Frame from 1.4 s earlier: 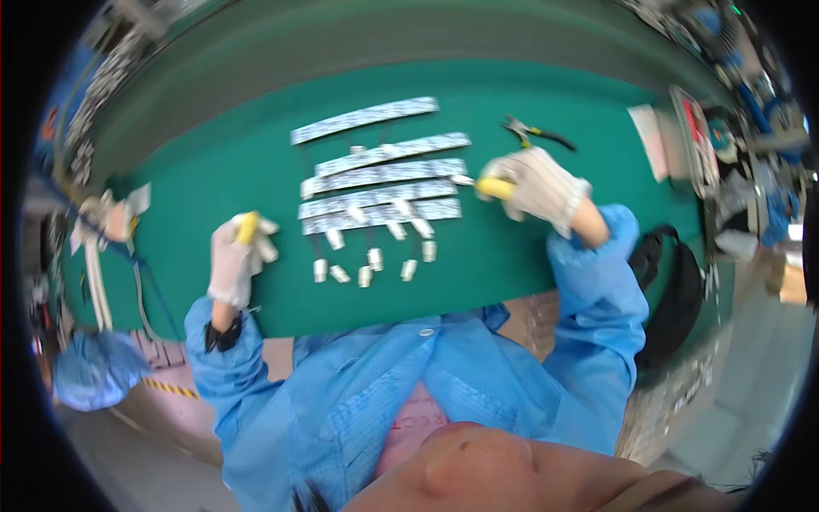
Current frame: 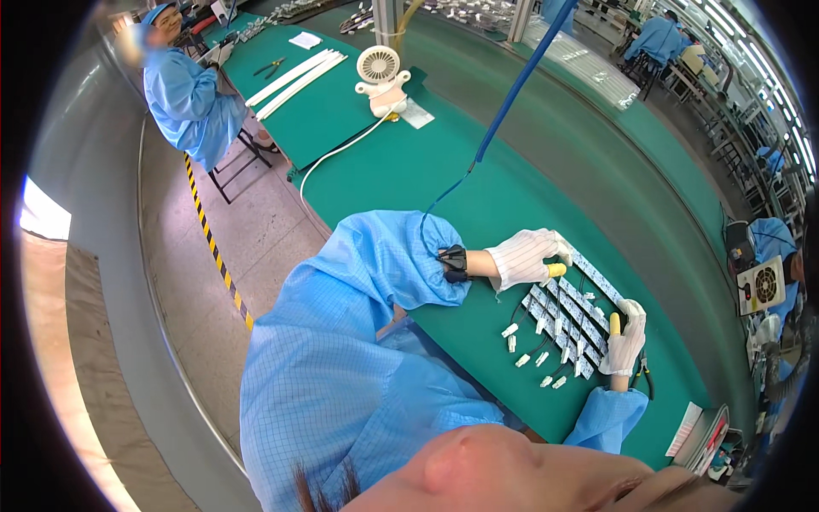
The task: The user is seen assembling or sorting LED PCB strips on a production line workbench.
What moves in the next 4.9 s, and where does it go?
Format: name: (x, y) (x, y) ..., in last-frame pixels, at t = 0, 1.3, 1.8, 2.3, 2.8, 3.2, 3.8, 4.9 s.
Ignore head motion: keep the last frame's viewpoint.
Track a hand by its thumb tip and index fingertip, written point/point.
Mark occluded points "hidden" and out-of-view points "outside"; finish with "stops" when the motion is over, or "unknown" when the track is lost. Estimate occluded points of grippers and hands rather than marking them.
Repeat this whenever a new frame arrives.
LED PCB strip with wired white connectors: (596, 276) hidden hidden hidden hidden hidden hidden (591, 295)
left hand: (556, 273)/(564, 264) (586, 288)/(582, 283) (649, 292)/(635, 300) (626, 307)/(609, 309) (627, 366)/(599, 358) (604, 342)/(603, 336) (579, 358)/(587, 348) (486, 266)/(507, 233)
right hand: (614, 319)/(621, 304) (610, 273)/(621, 247) (653, 285)/(673, 252) (642, 293)/(657, 256) (646, 298)/(684, 265) (636, 310)/(708, 251) (648, 332)/(638, 250) (555, 348)/(579, 302)

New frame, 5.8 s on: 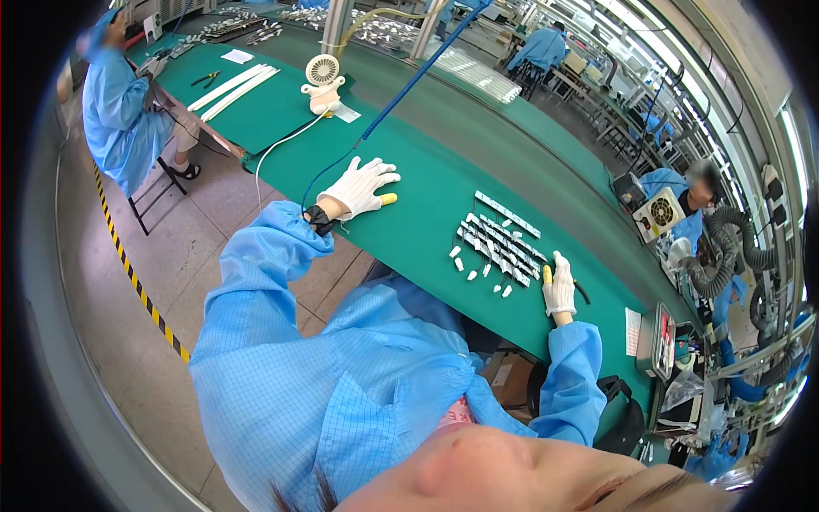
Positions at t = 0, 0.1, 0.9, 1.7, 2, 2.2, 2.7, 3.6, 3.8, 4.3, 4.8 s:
LED PCB strip with wired white connectors: (509, 214) (509, 214) (509, 207) (534, 183) (534, 185) (535, 182) (532, 191) (527, 188) (531, 187) (545, 177) (559, 184)
left hand: (386, 198)/(394, 176) (385, 198)/(393, 177) (466, 221)/(476, 206) (489, 194)/(486, 181) (483, 198)/(483, 184) (485, 196)/(485, 183) (490, 210)/(486, 190) (492, 200)/(493, 185) (488, 197)/(490, 181) (488, 189)/(482, 177) (477, 177)/(471, 170)
right hand: (547, 267)/(556, 251) (546, 268)/(555, 252) (523, 250)/(529, 232) (556, 230)/(554, 227) (557, 234)/(555, 227) (564, 231)/(556, 226) (574, 230)/(563, 231) (575, 228)/(563, 229) (575, 232)/(565, 231) (577, 229)/(563, 226) (565, 230)/(555, 223)

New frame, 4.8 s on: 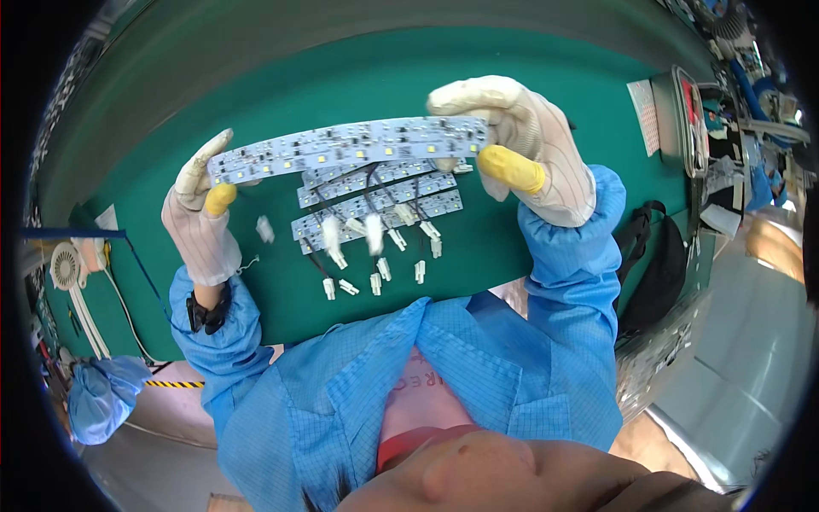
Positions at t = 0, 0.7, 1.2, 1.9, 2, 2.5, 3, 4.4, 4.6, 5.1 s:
LED PCB strip with wired white connectors: (346, 143) (342, 139) (337, 143) (337, 137) (338, 136) (331, 136) (330, 140) (342, 136) (350, 147) (361, 120)
left hand: (228, 170)/(223, 135) (220, 184)/(222, 139) (217, 191)/(215, 145) (223, 190)/(212, 142) (224, 187)/(213, 140) (225, 179)/(216, 136) (222, 193)/(214, 144) (262, 190)/(254, 142) (283, 206)/(265, 161) (298, 186)/(277, 136)
right hand: (475, 157)/(444, 99) (494, 142)/(446, 92) (464, 140)/(433, 94) (463, 130)/(434, 90) (463, 130)/(434, 90) (458, 135)/(427, 98) (457, 132)/(424, 91) (464, 101)/(443, 82) (462, 107)/(440, 85) (469, 91)/(449, 72)

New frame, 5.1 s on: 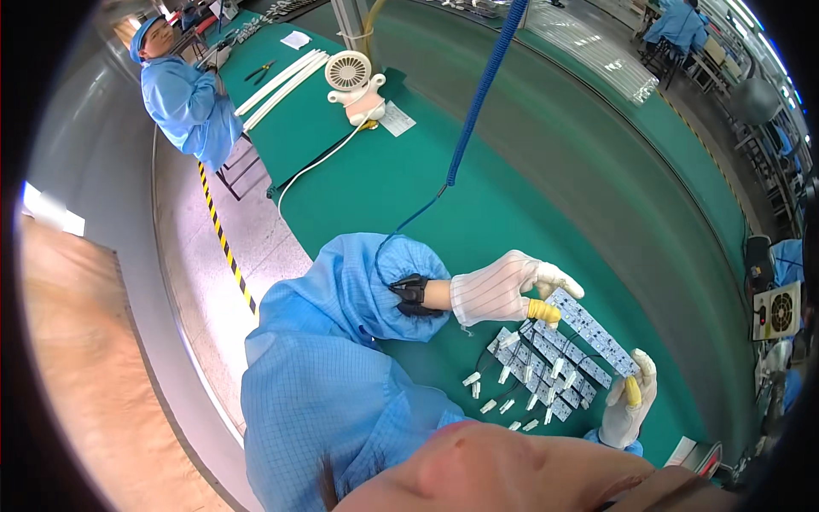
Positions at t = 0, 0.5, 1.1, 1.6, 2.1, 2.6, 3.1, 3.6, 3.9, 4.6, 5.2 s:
LED PCB strip with wired white connectors: (594, 333) (597, 332) (596, 328) (598, 330) (589, 328) (592, 333) (591, 332) (589, 333) (593, 328) (579, 307) (584, 310)
left hand: (554, 327)/(571, 293) (557, 324)/(573, 292) (559, 314)/(575, 287) (561, 321)/(577, 289) (552, 310)/(560, 285) (556, 305)/(554, 290) (555, 305)/(554, 284) (551, 307)/(557, 284) (555, 296)/(563, 269) (584, 133)/(599, 103) (593, 89)/(626, 81)
right hand: (634, 371)/(633, 351) (638, 375)/(638, 353) (638, 369)/(637, 349) (640, 369)/(636, 347) (635, 370)/(632, 350) (646, 381)/(633, 356) (641, 381)/(635, 357) (638, 376)/(632, 355) (648, 383)/(637, 349) (634, 354)/(621, 323) unknown

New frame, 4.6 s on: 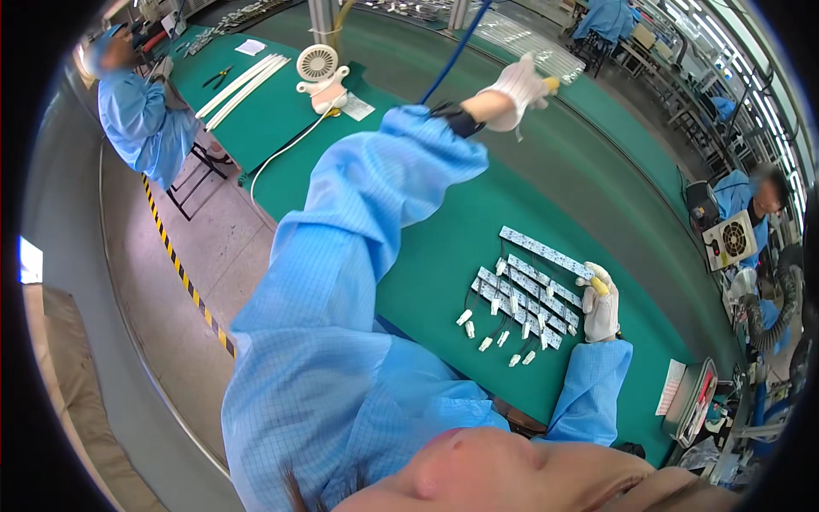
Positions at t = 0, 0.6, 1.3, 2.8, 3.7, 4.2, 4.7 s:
left hand: (533, 109)/(544, 84) (539, 72)/(567, 64) (536, 60)/(568, 48) (541, 75)/(564, 62) (540, 104)/(559, 92) (555, 60)/(557, 42) (526, 170)/(521, 149)

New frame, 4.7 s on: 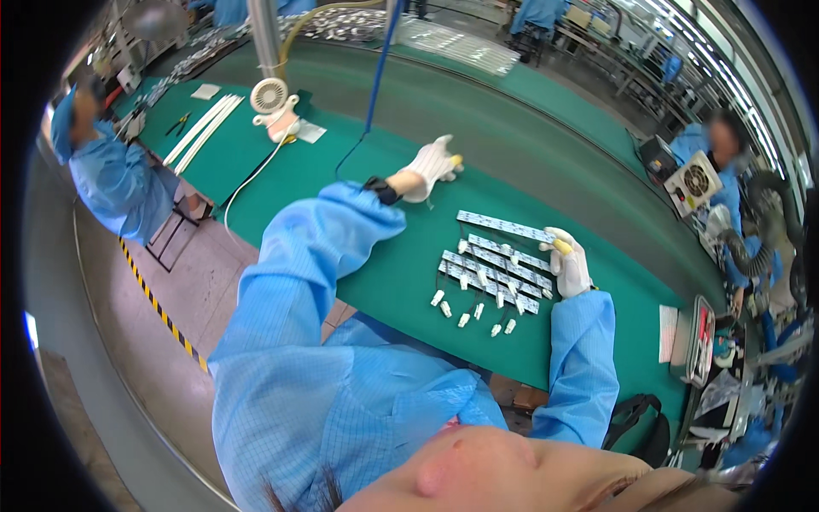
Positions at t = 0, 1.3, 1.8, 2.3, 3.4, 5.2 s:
left hand: (459, 156)/(451, 139) (451, 220)/(461, 206) (451, 219)/(461, 207) unknown
right hand: (569, 248)/(549, 229) (563, 241)/(542, 232) (554, 236)/(541, 232) stops

